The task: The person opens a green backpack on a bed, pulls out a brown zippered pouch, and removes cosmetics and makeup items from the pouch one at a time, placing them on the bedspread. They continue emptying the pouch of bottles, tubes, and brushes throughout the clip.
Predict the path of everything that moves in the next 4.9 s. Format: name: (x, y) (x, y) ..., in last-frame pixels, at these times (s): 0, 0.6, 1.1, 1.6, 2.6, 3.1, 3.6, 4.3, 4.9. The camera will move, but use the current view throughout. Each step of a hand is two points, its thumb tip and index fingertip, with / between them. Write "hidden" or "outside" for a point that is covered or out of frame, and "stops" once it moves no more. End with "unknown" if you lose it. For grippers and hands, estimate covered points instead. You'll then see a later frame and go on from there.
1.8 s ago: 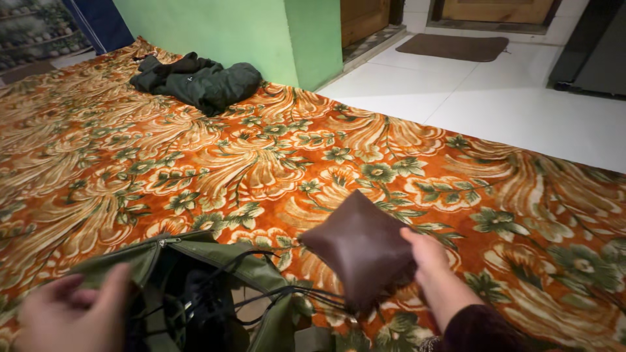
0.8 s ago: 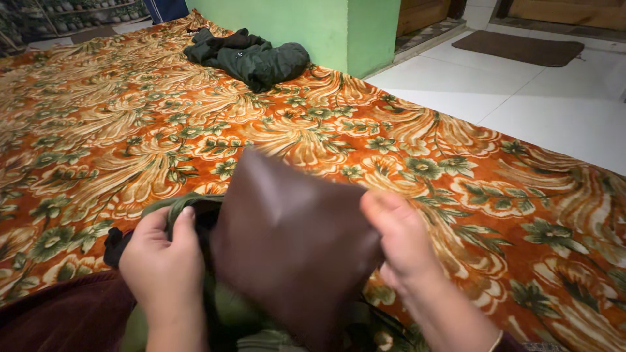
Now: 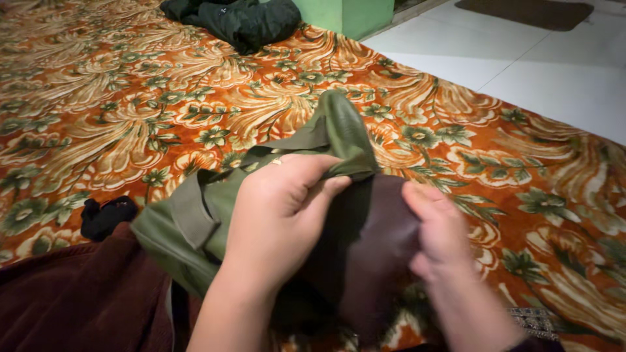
green duffel bag: (240, 200) (283, 237) (296, 241) (312, 241) (315, 201) (315, 201) (315, 201) (300, 205) (316, 210)
brown leather zippered pouch: (367, 249) (367, 278) (328, 223) (323, 226) (287, 181) (269, 140) (288, 150) (334, 175) (334, 175)
black bundled socks: (108, 217) (108, 217) (108, 217) (108, 217) (108, 217) (116, 202) (267, 120) (334, 233) (341, 232)
left hand: (344, 184)/(338, 166) (333, 197)/(350, 169) (260, 242)/(213, 204) (267, 232)/(237, 200) (191, 208)/(186, 201) (154, 212)/(137, 200) (303, 146)/(283, 117) (321, 250)/(321, 241) (329, 263)/(298, 263)
right hand: (409, 185)/(398, 181) (334, 198)/(333, 186) (357, 146)/(366, 136) (313, 265)/(326, 184) (335, 201)/(330, 146) (334, 166)/(309, 114) (320, 189)/(311, 161) (359, 215)/(380, 164) (402, 215)/(419, 209)

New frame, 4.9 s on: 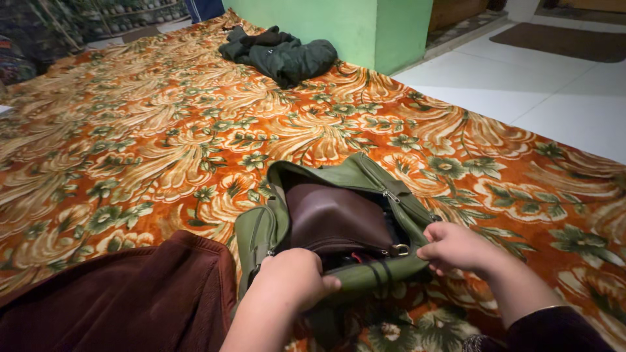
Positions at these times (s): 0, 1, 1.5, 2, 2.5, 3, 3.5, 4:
green duffel bag: (333, 240) (341, 255) (336, 258) (334, 252) (343, 247) (337, 239) stops
brown leather zippered pouch: (335, 220) (389, 255) (347, 250) (340, 220) stops
left hand: (337, 287)/(311, 285) (374, 270)/(374, 219) (394, 278)/(394, 243) (366, 250)/(373, 242) (293, 237)/(274, 241) (260, 252)/(257, 252) (279, 241)/(269, 265) (281, 242)/(263, 266)
right hand: (415, 250)/(431, 246) (436, 267)/(461, 269) (435, 327)/(438, 312) (412, 260)/(411, 251) (419, 256)/(416, 246) (401, 222)/(407, 216) (275, 276)/(283, 266) (273, 277)/(290, 276)

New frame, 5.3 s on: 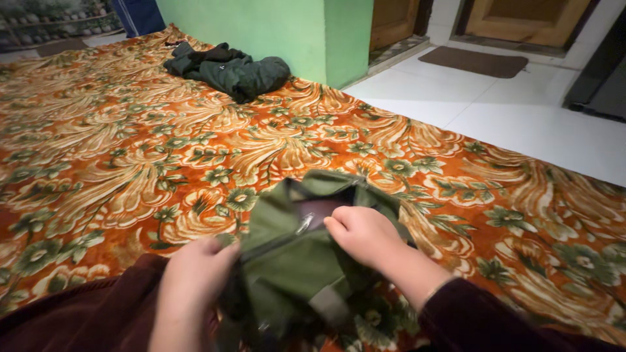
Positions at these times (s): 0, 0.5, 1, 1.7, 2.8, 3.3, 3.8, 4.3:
green duffel bag: (308, 249) (320, 268) (314, 267) (318, 275) (320, 273) (319, 271) (314, 260) (316, 258)
brown leather zippered pouch: (318, 212) (318, 212) (318, 212) (330, 256) (382, 255) stops
left hand: (237, 246)/(221, 262) (319, 221)/(280, 202) (284, 229)/(271, 206) (300, 223)/(305, 223) (351, 270)/(324, 254) (303, 252)/(296, 229) (307, 306)/(282, 267) (291, 280)/(290, 278)
right hand: (330, 222)/(342, 226) (354, 251)/(361, 233) (334, 257)/(356, 242) (303, 224)/(301, 216) (382, 192)/(377, 190) (322, 311)/(323, 275) (298, 269)/(309, 262) (305, 271)/(318, 275)

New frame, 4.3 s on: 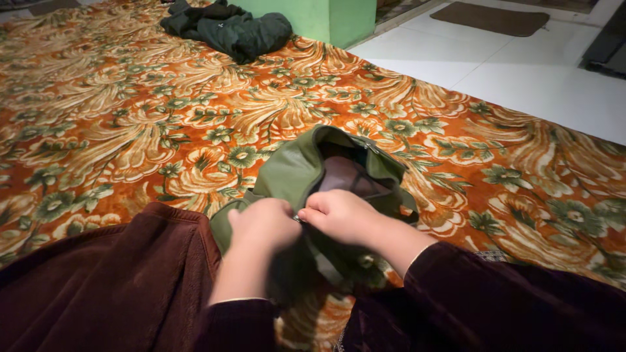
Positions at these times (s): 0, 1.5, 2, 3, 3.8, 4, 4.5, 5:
green duffel bag: (313, 205) (321, 191) (314, 187) (325, 187) (330, 182) (327, 187) (319, 190) (327, 186)
left hand: (290, 224)/(289, 223) (254, 217)/(238, 216) (252, 207)/(204, 190) (246, 190)/(231, 191) (243, 191)/(217, 178) (271, 173)/(251, 147) (391, 171)/(387, 160) (380, 164)/(369, 163)
right hand: (302, 216)/(315, 220) (397, 144)/(403, 149) (381, 146)/(383, 148) (403, 168)/(412, 164) (399, 168)/(410, 153) (395, 163)/(409, 141) (394, 160)/(390, 160) (381, 161)/(376, 162)

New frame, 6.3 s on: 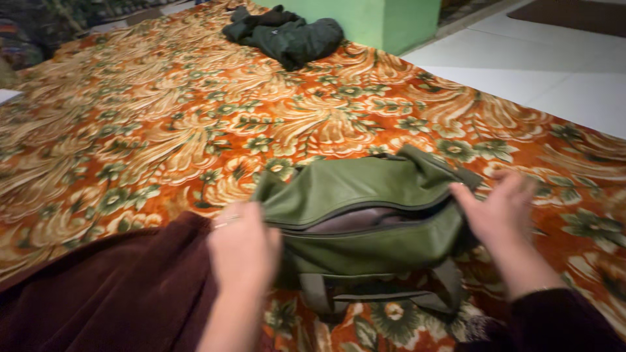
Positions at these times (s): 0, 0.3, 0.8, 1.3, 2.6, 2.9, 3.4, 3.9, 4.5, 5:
green duffel bag: (362, 220) (359, 223) (358, 243) (358, 243) (357, 224) (337, 214) (183, 279) (164, 277) stops
brown leather zippered pouch: (362, 219) (362, 219) (366, 238) (358, 210) (112, 165) (119, 221) outside (111, 170) (392, 228) (373, 230)
left hand: (267, 231)/(254, 220) (325, 234)/(320, 236) (324, 223)/(299, 236) (292, 185)/(289, 201) outside outside outside (20, 171)/(21, 175) (330, 211)/(338, 218) (329, 210)/(312, 215)
right hand: (459, 186)/(491, 178) (391, 217)/(395, 207) (404, 223)/(436, 251) (439, 179)/(411, 204) (319, 240)/(313, 189) (315, 189)/(306, 177) (111, 260)/(90, 246) (313, 164)/(300, 146) (480, 186)/(420, 192) (410, 207)/(431, 188)

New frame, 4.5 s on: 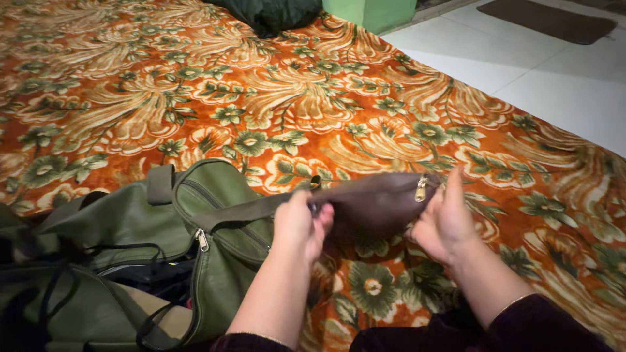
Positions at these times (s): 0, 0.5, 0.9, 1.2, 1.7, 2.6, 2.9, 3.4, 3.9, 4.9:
brown leather zippered pouch: (372, 205) (351, 208) (347, 211) (344, 211) (335, 211) (328, 212) (353, 212) (343, 217) (340, 226) (324, 215)
left hand: (307, 188)/(315, 196) (308, 187)/(288, 192) (315, 217)/(310, 209) (305, 205)/(294, 206) (396, 217)/(381, 205) (398, 194)/(388, 201) (342, 196)/(332, 195) (302, 206)/(299, 201) (315, 209)/(307, 210) (293, 192)/(287, 194)
right hand: (455, 166)/(398, 172) (385, 186)/(404, 169) (341, 217)/(337, 200) (373, 201)/(378, 174) (410, 173)/(398, 168) (400, 185)/(391, 178) (403, 180)/(397, 171) (372, 210)/(362, 196) (358, 220)/(358, 188) (321, 196)/(329, 183)

